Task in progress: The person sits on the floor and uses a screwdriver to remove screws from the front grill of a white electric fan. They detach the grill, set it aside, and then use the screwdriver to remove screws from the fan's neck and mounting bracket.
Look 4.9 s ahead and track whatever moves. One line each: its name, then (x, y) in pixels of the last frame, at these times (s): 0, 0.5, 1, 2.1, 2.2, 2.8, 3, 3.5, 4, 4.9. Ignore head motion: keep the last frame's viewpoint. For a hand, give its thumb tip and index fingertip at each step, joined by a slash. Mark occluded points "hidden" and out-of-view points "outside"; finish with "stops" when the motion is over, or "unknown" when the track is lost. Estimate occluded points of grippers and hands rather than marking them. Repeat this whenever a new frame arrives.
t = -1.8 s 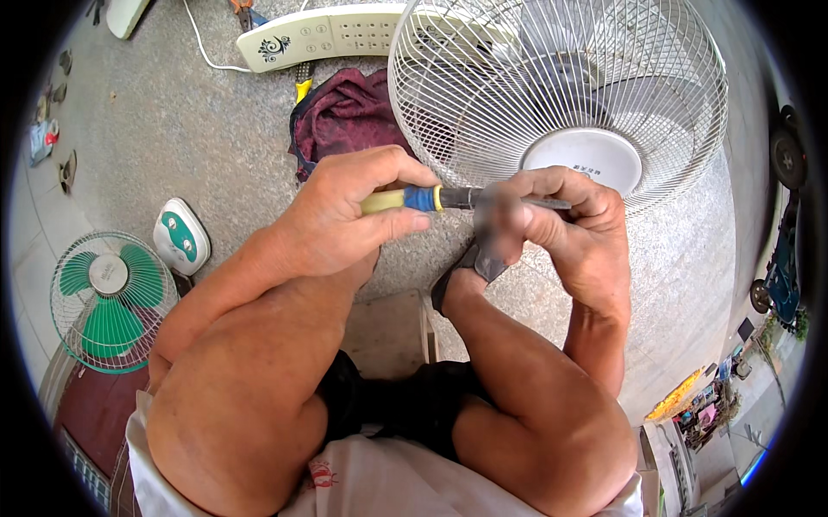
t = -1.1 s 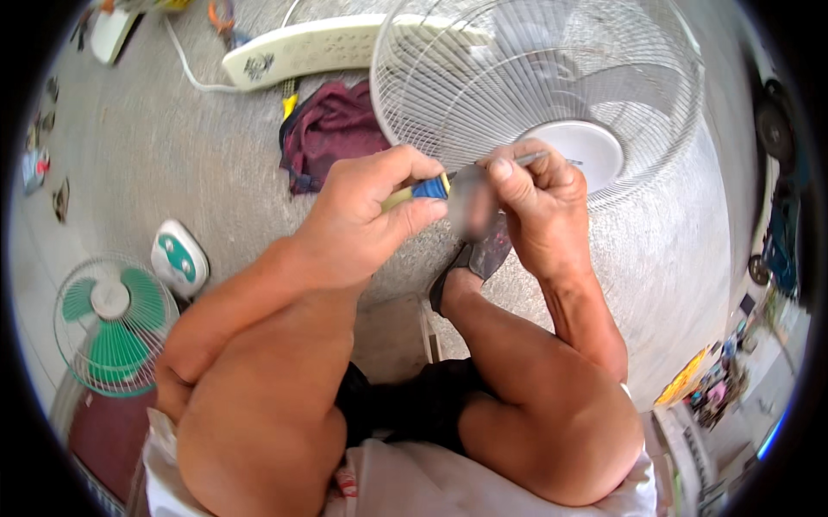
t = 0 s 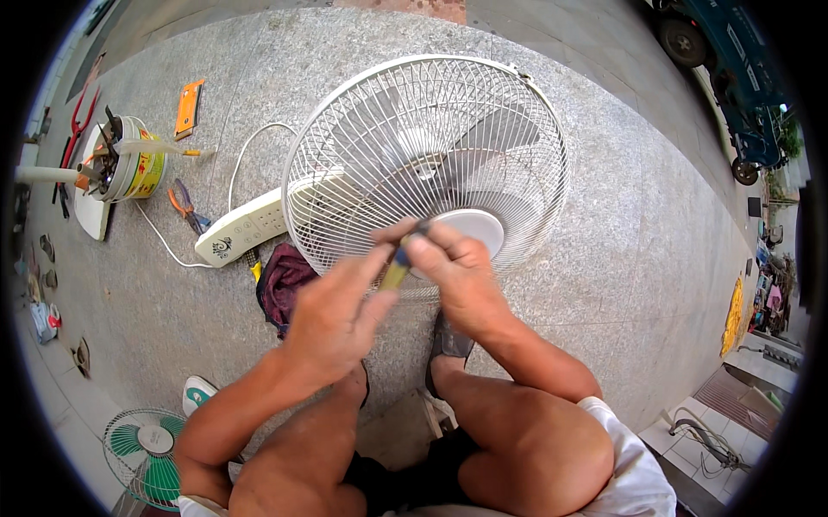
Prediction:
yellow and blue screwdriver: (402, 257) (549, 161) (558, 149) (309, 116) (311, 117) (294, 113) (294, 124) (277, 120) (233, 177) (293, 220)
white electric fan: (420, 174) (427, 177) (431, 187) (406, 206) stops
left hand: (374, 284)/(371, 247) (299, 132)/(315, 133) (316, 155)/(324, 148) (293, 209)/(290, 200) (292, 209)/(289, 200) (288, 197)/(295, 174) (289, 199)/(292, 177) (292, 198)/(293, 179) (289, 195)/(290, 177) (292, 198)/(290, 185)
right hand: (416, 234)/(394, 230) (547, 150)/(531, 142) (557, 134)/(542, 127) (333, 115)/(305, 90) (334, 113)/(306, 92) (308, 93)/(284, 79) (304, 104)/(281, 90) (282, 96)/(262, 91) (240, 153)/(214, 145) (313, 230)/(290, 240)

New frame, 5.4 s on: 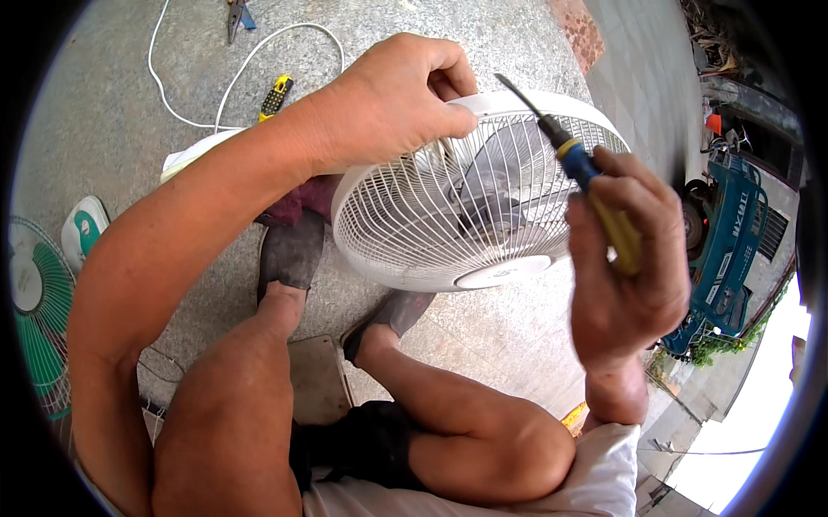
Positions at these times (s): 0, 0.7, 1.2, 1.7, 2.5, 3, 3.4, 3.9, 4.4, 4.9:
yellow and blue screwdriver: (573, 158) (597, 110) (556, 62) (543, 169) (553, 148) (472, 212) (680, 149) (588, 214) (639, 215) (649, 238)
left hand: (466, 119)/(467, 102) (474, 123)/(473, 106) (468, 126)/(463, 108) (465, 122)/(464, 104) (448, 119)/(432, 100) (425, 112)/(429, 89) (428, 111)/(431, 92) (421, 105)/(426, 86) (418, 54)/(428, 59) (529, 392)/(547, 376)
right hand: (579, 199)/(604, 175) (636, 105)/(637, 93) (550, 57)/(548, 40) (542, 204)/(563, 188) (543, 197)/(564, 183) (446, 252)/(453, 256) (670, 154)/(657, 143) (651, 225)/(635, 212) (689, 223)/(657, 201) (688, 253)/(670, 237)

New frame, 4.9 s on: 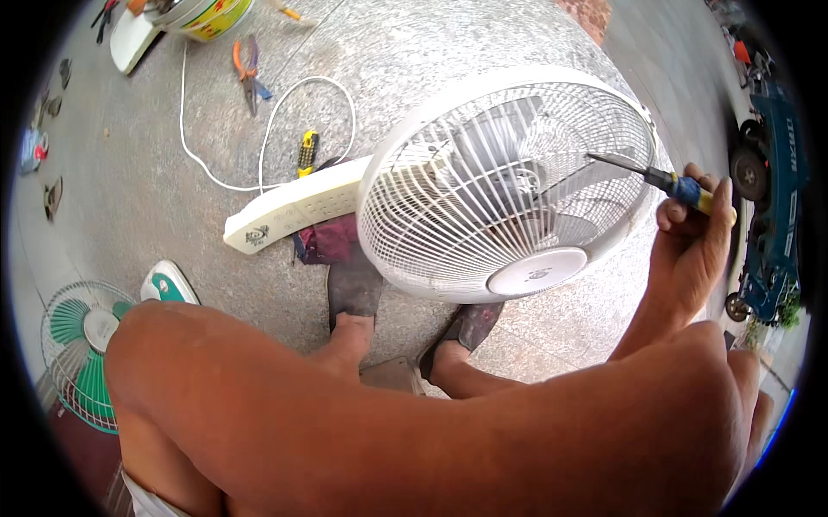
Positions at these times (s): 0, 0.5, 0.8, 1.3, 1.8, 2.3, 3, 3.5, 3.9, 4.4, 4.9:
yellow and blue screwdriver: (683, 189) (703, 167) (705, 107) (662, 57) (641, 41) (646, 125) (593, 155) (636, 142) (600, 165) (616, 147) (664, 141)
left hand: (561, 395)/(582, 375) (550, 71)/(543, 41) (540, 67)/(522, 66) (530, 73)/(525, 67) (539, 77)/(529, 69) (527, 73)/(524, 63) (523, 77)/(509, 63) (508, 74)/(490, 66) (472, 81)/(460, 75) (475, 82)/(466, 72) (485, 80)/(470, 74)
right hand: (730, 192)/(705, 179) (735, 177)/(721, 163) (736, 114)/(722, 103) (692, 31)/(677, 44) outside/(646, 15) (653, 152)/(677, 131) (559, 194)/(593, 186) (653, 167)/(662, 147) (601, 199)/(630, 178) (588, 187)/(635, 159) (675, 177)/(674, 153)

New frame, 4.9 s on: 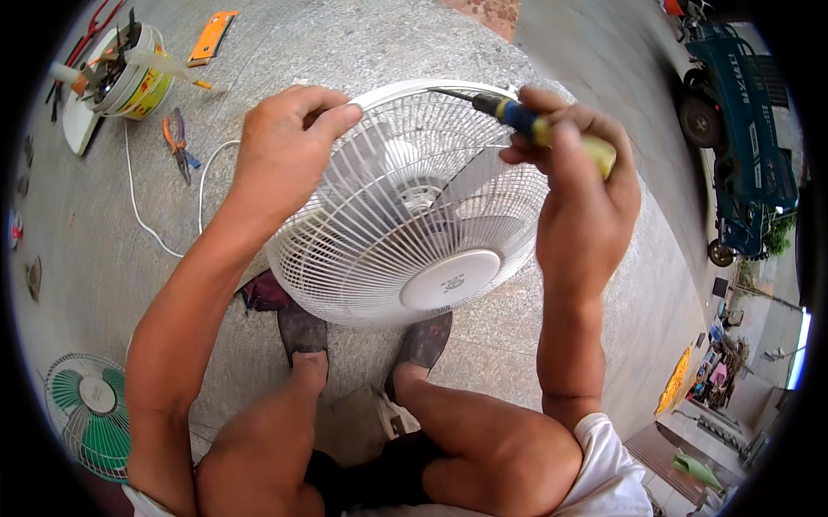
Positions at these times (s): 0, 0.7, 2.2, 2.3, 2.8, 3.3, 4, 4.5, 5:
yellow and blue screwdriver: (517, 116) (508, 101) (363, 18) (360, 27) (400, 156) (444, 195) (579, 131) (575, 125) (570, 210)
white electric fan: (411, 203) (399, 205) (385, 207) (386, 205) (386, 208) (398, 203) (431, 203) (423, 201) (414, 210)
left hand: (351, 115)/(344, 111) (346, 119)/(340, 111) (357, 127)/(361, 109) (359, 127)/(363, 108) (363, 124)/(360, 106) (360, 122)/(359, 103) (374, 185)/(341, 105) (339, 173)/(316, 125) (282, 173)/(296, 174)
right hand: (539, 150)/(536, 125) (581, 89)/(555, 71) outside outside (416, 199)/(405, 174) (439, 252)/(444, 227) (549, 116)/(553, 107) (544, 117)/(546, 122) (564, 156)/(560, 192)

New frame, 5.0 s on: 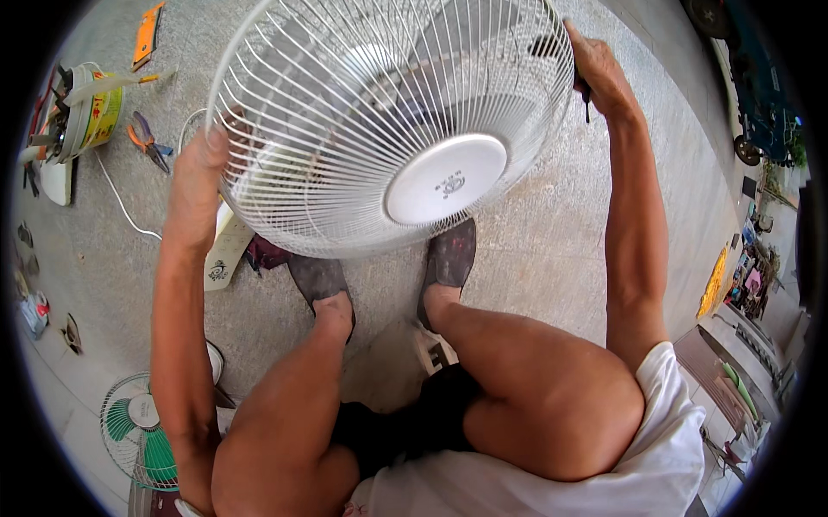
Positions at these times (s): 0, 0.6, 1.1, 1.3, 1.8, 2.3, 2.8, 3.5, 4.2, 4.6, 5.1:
yellow and blue screwdriver: (583, 88) (571, 47) (549, 83) (547, 100) (533, 127) (530, 128) (538, 122) (544, 123) (550, 125) (543, 180) (557, 227)
white electric fan: (388, 114) (336, 97) (333, 98) (338, 92) (344, 82) (339, 70) (330, 67) (366, 215) (365, 152) (359, 192) (386, 365)
left hand: (217, 124)/(249, 119) (119, 92)/(165, 73) (149, 75)/(188, 69) (160, 49)/(185, 34) (150, 49)/(190, 49) (140, 67)/(186, 67) (116, 74)/(179, 65) (195, 340)/(187, 274) (278, 335)/(175, 155) (320, 360)/(351, 315) (352, 384)/(373, 377)
right hand: (562, 25)/(567, 68) (557, 9)/(559, 48) (527, 12)/(531, 52) (534, 24)/(528, 63) (527, 57)/(502, 91) (523, 57)/(514, 99) (542, 46)/(527, 85) (571, 55)/(522, 52) (558, 45)/(525, 78) (575, 113)/(530, 97) (614, 150)/(583, 135)

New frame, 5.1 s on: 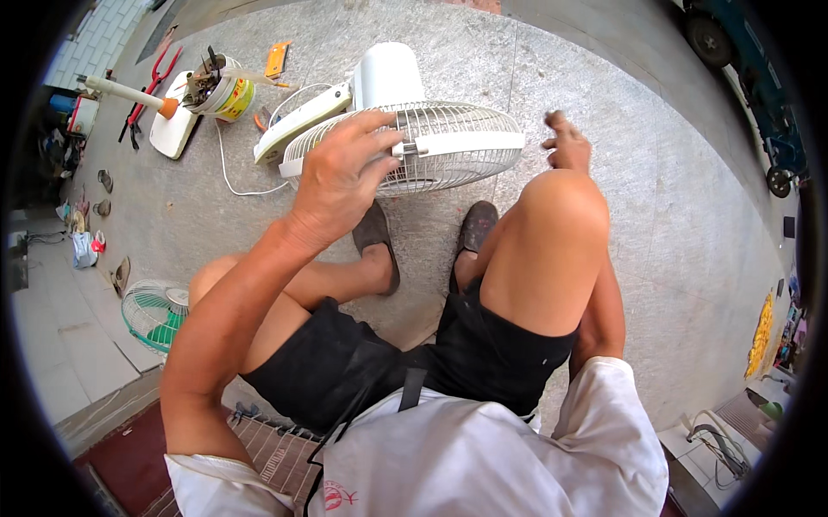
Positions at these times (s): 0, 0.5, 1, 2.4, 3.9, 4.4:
yellow and blue screwdriver: (519, 144) (503, 137) (476, 129) (470, 100) hidden (503, 153)
white electric fan: (408, 136) (393, 140) (386, 137) (386, 114) (398, 127) (392, 145)
left hand: (389, 162)/(401, 135) (392, 152)/(376, 129) (391, 143)/(369, 123) (393, 127)/(363, 78) (331, 152)/(297, 105) (333, 182)/(301, 133)
right hand: (559, 111)/(550, 118) (465, 150)/(476, 119) (439, 139)/(457, 118) (436, 117)/(447, 73) (475, 141)/(504, 99) (475, 171)/(497, 108)

